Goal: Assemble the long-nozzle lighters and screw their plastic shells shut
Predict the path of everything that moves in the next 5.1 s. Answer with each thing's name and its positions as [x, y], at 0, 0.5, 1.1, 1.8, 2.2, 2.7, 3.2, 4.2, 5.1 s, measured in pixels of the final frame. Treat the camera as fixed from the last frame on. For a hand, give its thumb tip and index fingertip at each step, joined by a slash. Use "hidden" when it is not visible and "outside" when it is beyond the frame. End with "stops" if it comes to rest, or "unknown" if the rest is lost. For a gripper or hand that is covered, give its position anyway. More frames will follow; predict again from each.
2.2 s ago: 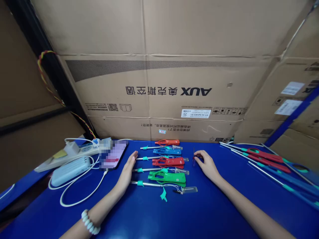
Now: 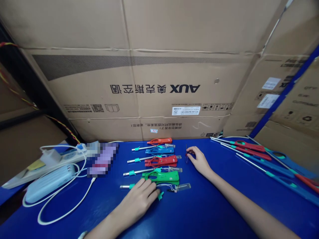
left hand: [157, 195]/[160, 192] [157, 191]/[156, 192] [151, 197]/[161, 198] [154, 197]/[164, 195] [156, 199]/[166, 197] [156, 202]/[167, 199] [157, 202]/[168, 200] [156, 197]/[166, 197] [155, 197]/[162, 200]
right hand: [189, 154]/[187, 152] [189, 154]/[187, 153] [189, 154]/[187, 152] [190, 153]/[188, 151] [186, 160]/[185, 164] [175, 190]/[178, 192] [174, 190]/[175, 193] stops

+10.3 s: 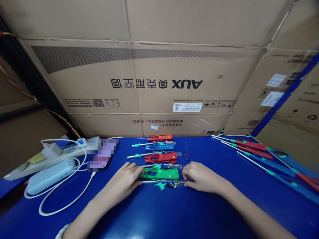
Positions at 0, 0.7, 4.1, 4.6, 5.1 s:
metal lighter nozzle with teal trigger and wires: [148, 182] [147, 189] stops
left hand: [140, 180]/[139, 180] [128, 153]/[127, 145] [133, 149]/[133, 143] [134, 149]/[135, 144] [134, 149]/[135, 145]
right hand: [185, 184]/[188, 183] [189, 157]/[190, 159] unknown

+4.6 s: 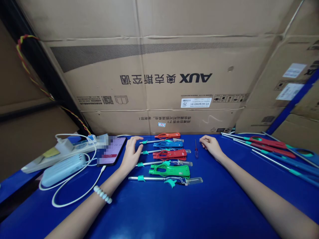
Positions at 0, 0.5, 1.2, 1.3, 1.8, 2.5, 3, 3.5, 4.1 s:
metal lighter nozzle with teal trigger and wires: [157, 179] [157, 179] [157, 179] [157, 179] [157, 179] [157, 179] [157, 179] [158, 180] [157, 194]
green plastic shell half: [171, 170] [171, 170] [171, 170] [171, 170] [171, 170] [172, 171] [171, 170] [176, 159] [173, 170]
green plastic shell half: hidden hidden hidden hidden hidden hidden hidden [172, 172] [174, 184]
left hand: [142, 144]/[144, 140] [142, 144]/[144, 140] [148, 152]/[154, 148] [151, 155]/[158, 151] [157, 162]/[164, 159] [164, 171]/[164, 175] [164, 173]/[164, 177] [174, 195]/[183, 179] [175, 205]/[182, 196]
right hand: [198, 139]/[197, 137] [197, 139]/[197, 137] [196, 143]/[194, 139] [194, 144]/[192, 142] [185, 156]/[183, 155] [177, 178]/[174, 168] [179, 176]/[175, 168] [184, 165]/[182, 161] [181, 176]/[178, 169]

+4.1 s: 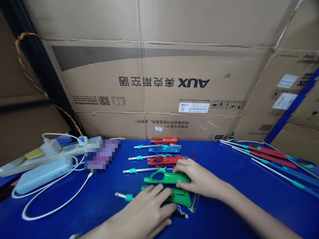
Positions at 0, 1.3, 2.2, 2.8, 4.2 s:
metal lighter nozzle with teal trigger and wires: [149, 205] [150, 211] [153, 212] stops
clear lighter gas tank: [194, 202] [199, 207] [199, 210] [199, 209] [205, 204]
left hand: [169, 220]/[177, 209] [169, 215]/[179, 207] [164, 201]/[178, 202] [167, 201]/[176, 203] [178, 181]/[176, 186]
right hand: [177, 185]/[174, 176] [206, 214]/[201, 207] [207, 219]/[203, 210] [207, 218]/[204, 209] [210, 210]/[206, 203]

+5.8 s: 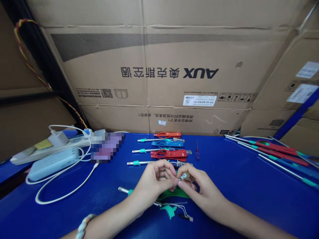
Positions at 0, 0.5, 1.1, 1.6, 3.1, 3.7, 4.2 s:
clear lighter gas tank: [185, 177] [191, 177] [184, 176] [188, 180] [187, 168] stops
left hand: [186, 181]/[175, 177] [184, 175]/[181, 188] [177, 172]/[173, 186] [179, 177]/[173, 192] [173, 168]/[173, 174] [175, 187]/[177, 190] [185, 200]/[182, 201]
right hand: [178, 181]/[178, 183] [179, 176]/[178, 180] [186, 180]/[188, 179] [185, 180]/[182, 178] [185, 169]/[185, 170] [187, 169]/[187, 170] [188, 171]/[187, 171]

